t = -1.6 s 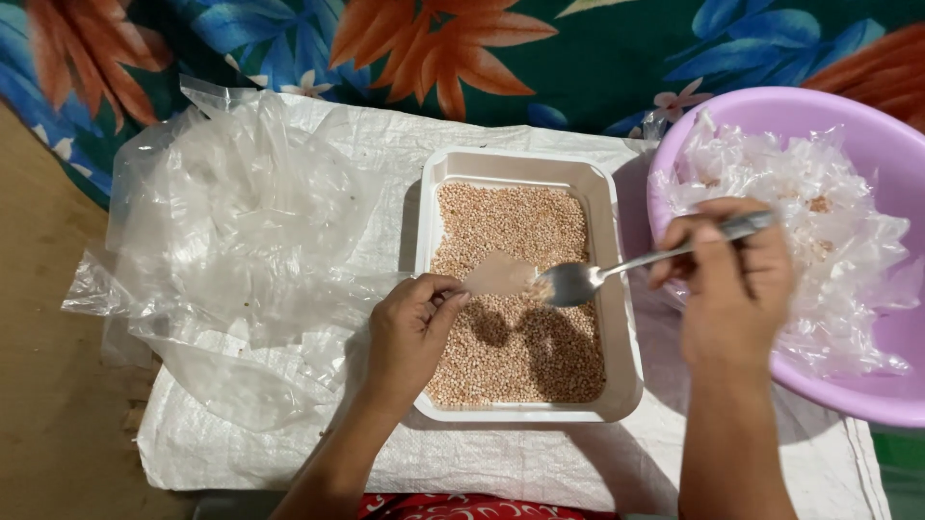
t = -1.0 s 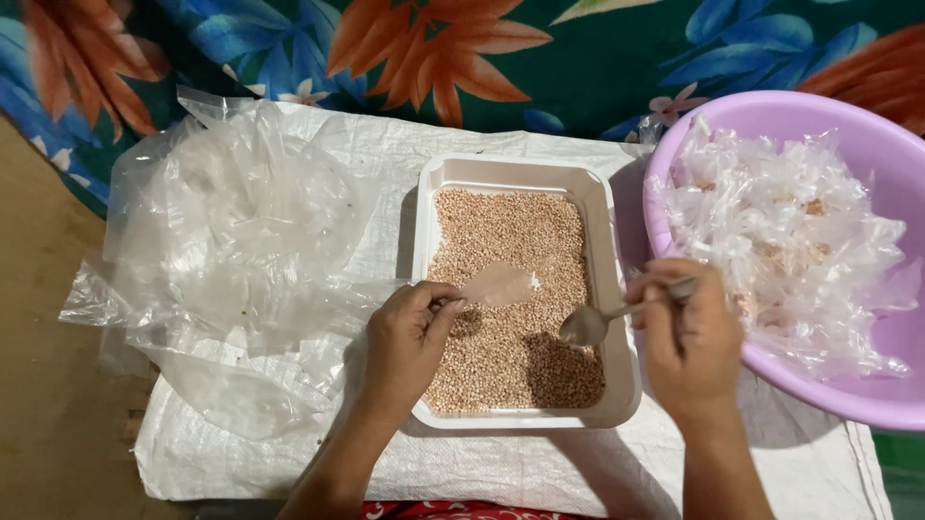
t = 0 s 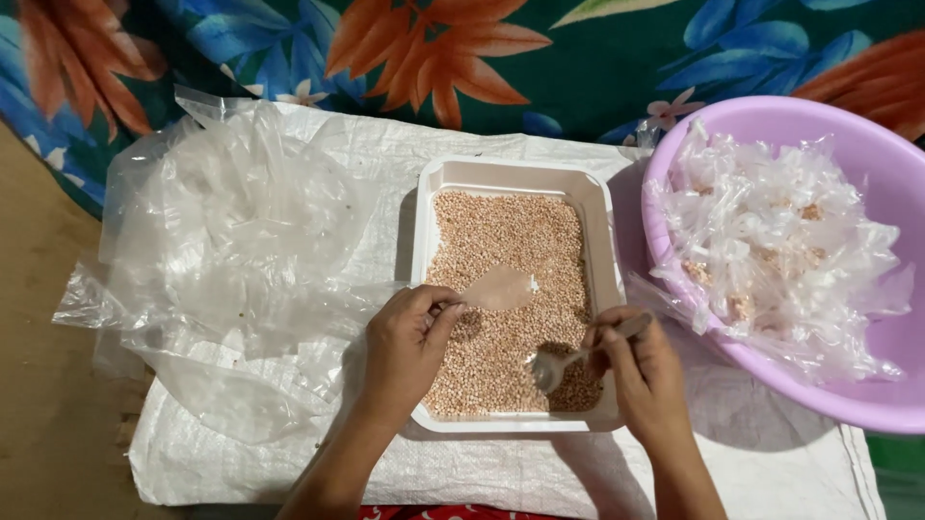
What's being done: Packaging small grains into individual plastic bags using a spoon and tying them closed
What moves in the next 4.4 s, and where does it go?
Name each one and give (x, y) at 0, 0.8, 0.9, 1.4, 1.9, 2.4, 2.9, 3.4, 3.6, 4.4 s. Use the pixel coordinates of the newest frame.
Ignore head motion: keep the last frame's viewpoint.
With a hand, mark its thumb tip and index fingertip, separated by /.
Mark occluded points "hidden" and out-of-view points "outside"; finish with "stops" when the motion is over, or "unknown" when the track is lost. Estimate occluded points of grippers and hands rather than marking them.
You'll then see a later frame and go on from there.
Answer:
metal spoon: (588, 351) (606, 313) (585, 332) (644, 280) (534, 293) stops
small clear plastic bag: (460, 299) (461, 300) (460, 300) (459, 300) (462, 303) (572, 270) (536, 286) (581, 319) (587, 329) (561, 291)
left hand: (460, 310)/(458, 300) (458, 310)/(458, 301) (461, 307)/(457, 305) (457, 309)/(456, 301) (452, 312)/(458, 302) (486, 319)/(485, 277) (556, 318)/(545, 332) (559, 347)/(568, 369) (557, 370)/(570, 390) (508, 347)/(525, 364)
right hand: (607, 331)/(596, 327) (630, 300)/(615, 293) (608, 313)/(596, 304) (677, 281)/(664, 268) (548, 382)/(550, 305) (629, 237)/(637, 239) (580, 249)/(587, 250) (707, 182)/(711, 205) (727, 178)/(727, 205) (507, 350)/(468, 345)

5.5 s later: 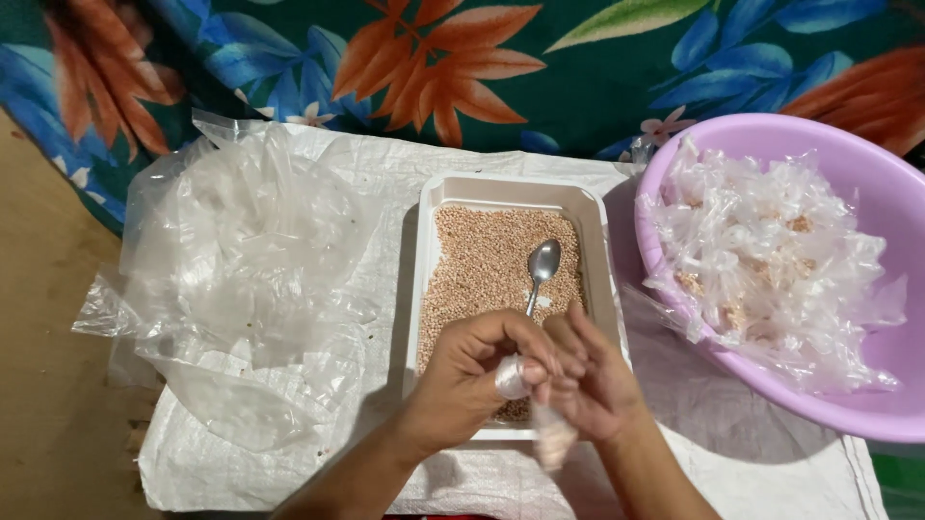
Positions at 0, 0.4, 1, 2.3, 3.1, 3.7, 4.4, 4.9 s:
small clear plastic bag: (530, 387) (525, 346) (520, 309) (848, 262) hidden hidden hidden hidden
small clear plastic bag: hidden hidden hidden (322, 265) (504, 324) (523, 325) (511, 347) (465, 375)
left hand: (549, 368)/(547, 361) (535, 330)/(520, 316) (521, 318)/(518, 312) (352, 256)/(350, 245) (502, 402)/(514, 378) (479, 371)/(481, 328) (465, 348)/(482, 303) (442, 337)/(457, 321)
right hand: (576, 305)/(582, 353) (608, 261)/(580, 295) (533, 323)/(532, 313) (850, 291)/(848, 269) (516, 302)/(538, 312) (549, 271)/(546, 258) (512, 289)/(500, 271) (472, 313)/(460, 302)

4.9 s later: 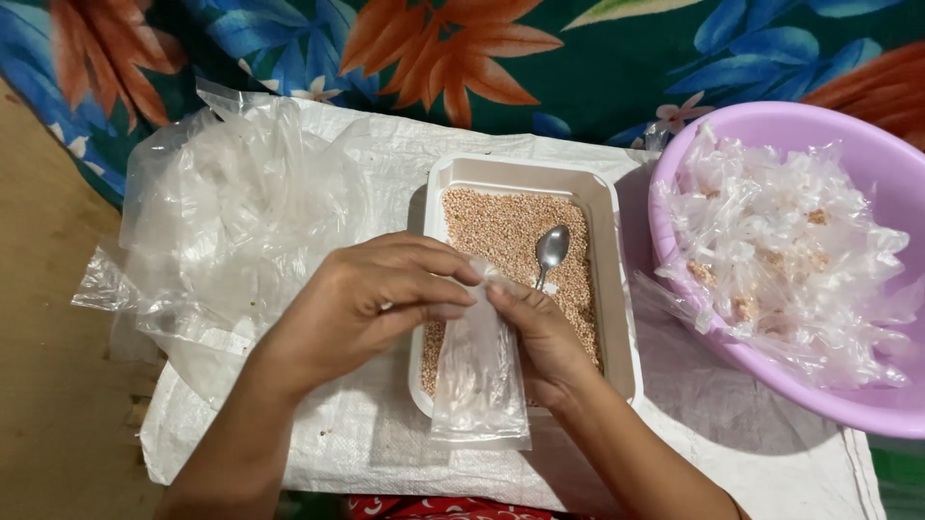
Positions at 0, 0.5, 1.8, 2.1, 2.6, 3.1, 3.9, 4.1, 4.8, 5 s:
metal spoon: (539, 286) (539, 286) (576, 274) (560, 291) (631, 251) (589, 345) (604, 306) (551, 316) (542, 316) (573, 300)
small clear plastic bag: (478, 354) (401, 307) (454, 297) (461, 300) (458, 300) (472, 300) (460, 299) (453, 289) (461, 291) (463, 296)
left hand: (460, 314)/(476, 298) (454, 245)/(435, 229) (445, 273)/(456, 293) (452, 281)/(456, 288) (450, 280)/(460, 287) (468, 279)/(472, 297) (459, 270)/(475, 284) (441, 258)/(459, 273) (446, 254)/(477, 256) (448, 256)/(467, 269)
right hand: (485, 293)/(472, 282) (469, 321)/(477, 242) (621, 242)/(618, 225) (591, 255)/(579, 241) (728, 226)/(720, 202) (641, 318)/(633, 301) (634, 331)/(625, 316) (549, 369)/(524, 352) (524, 363)/(523, 361) (590, 298)/(579, 301)

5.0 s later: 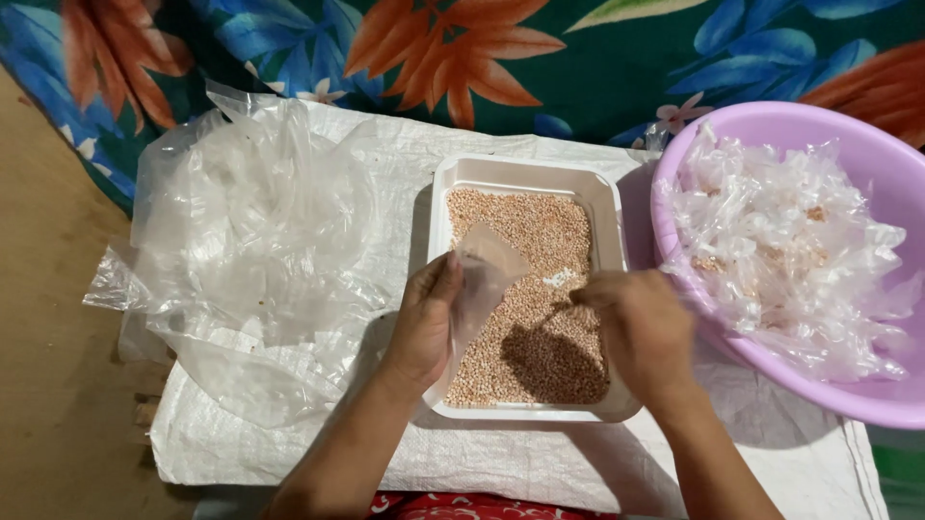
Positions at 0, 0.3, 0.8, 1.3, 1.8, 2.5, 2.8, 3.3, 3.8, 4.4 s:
metal spoon: (581, 299) (597, 317) (679, 246) (556, 307) stops
small clear plastic bag: (473, 296) (485, 305) (487, 307) (487, 306) (534, 248) (555, 282) (566, 264) (615, 298) (574, 259) (548, 305)
left hand: (457, 256)/(476, 269) (474, 266)/(487, 298) (476, 281)/(495, 284) (472, 280)/(490, 291) (514, 287)/(515, 288) (519, 330)/(505, 224) (575, 255)/(591, 257) (571, 353)/(588, 366) (506, 329)/(505, 370) (472, 303)/(476, 317)
right hand: (597, 297)/(586, 300) (637, 281)/(625, 272) (772, 234)/(788, 227) (537, 388)/(523, 349) (587, 185)/(602, 181) (554, 242)/(572, 238) (601, 165)/(607, 176) (768, 94)/(769, 124) (552, 317)/(534, 243) (639, 312)/(628, 335)

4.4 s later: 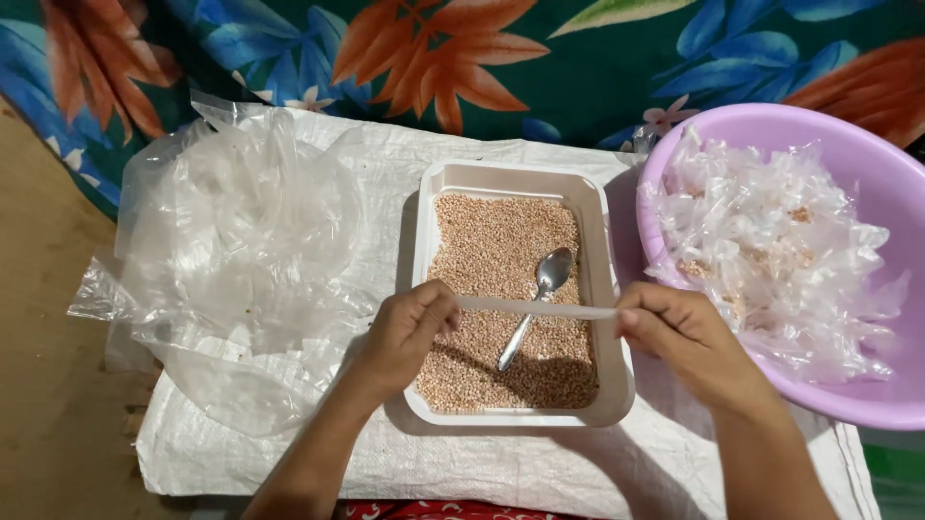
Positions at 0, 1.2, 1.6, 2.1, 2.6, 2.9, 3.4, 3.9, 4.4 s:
small clear plastic bag: (532, 308) (519, 310) (523, 313) (520, 324) (714, 304) (852, 258) hidden hidden hidden
small clear plastic bag: hidden hidden hidden hidden hidden hidden (313, 295) (479, 325) (519, 298)
left hand: (456, 306)/(461, 321) (520, 318)/(507, 313) (519, 332)/(513, 328) (526, 349)/(526, 332) (484, 357)/(480, 348) (367, 358)/(361, 333) (353, 330)/(358, 317) (517, 437)/(520, 424) (394, 364)/(402, 346)
right hand: (622, 313)/(611, 337) (507, 354)/(518, 327) (539, 328)/(536, 322) (535, 348)/(526, 331) (742, 339)/(743, 334) (852, 289)/(871, 304) (565, 352)/(556, 324) (492, 331)/(486, 310) (593, 251)/(600, 241)

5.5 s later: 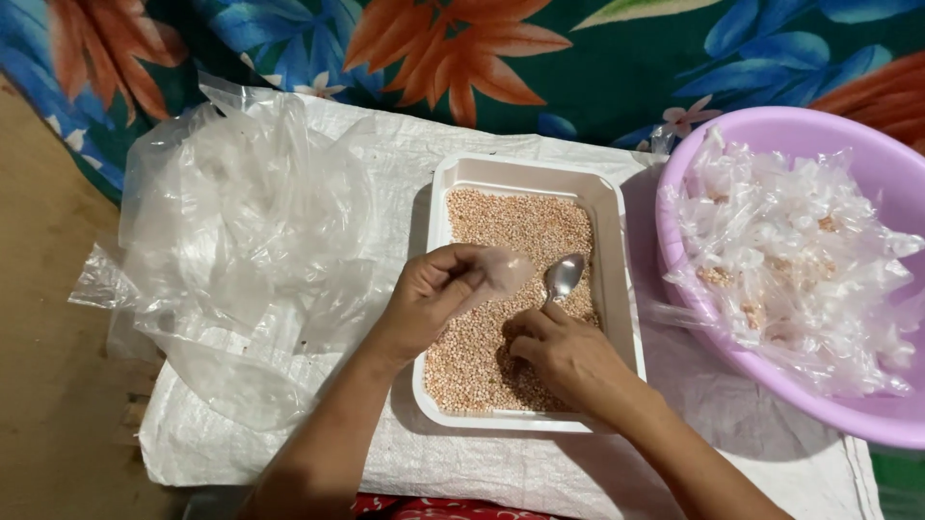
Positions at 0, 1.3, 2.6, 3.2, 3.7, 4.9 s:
metal spoon: (545, 309) (712, 235) (691, 258) (581, 337) (702, 279) (526, 315)
small clear plastic bag: (470, 286) (484, 307) (483, 317) (484, 315) (482, 315) (567, 265)
left hand: (482, 275)/(495, 262) (492, 298)/(497, 289) (496, 303)/(497, 292) (498, 304)/(496, 289) (495, 303)/(496, 290) (495, 297)/(496, 270)
right hand: (527, 349)/(517, 353) (767, 206)/(791, 187) (749, 240)/(790, 222) (614, 316)/(617, 297) (754, 271)/(766, 256) (648, 217)/(646, 212)

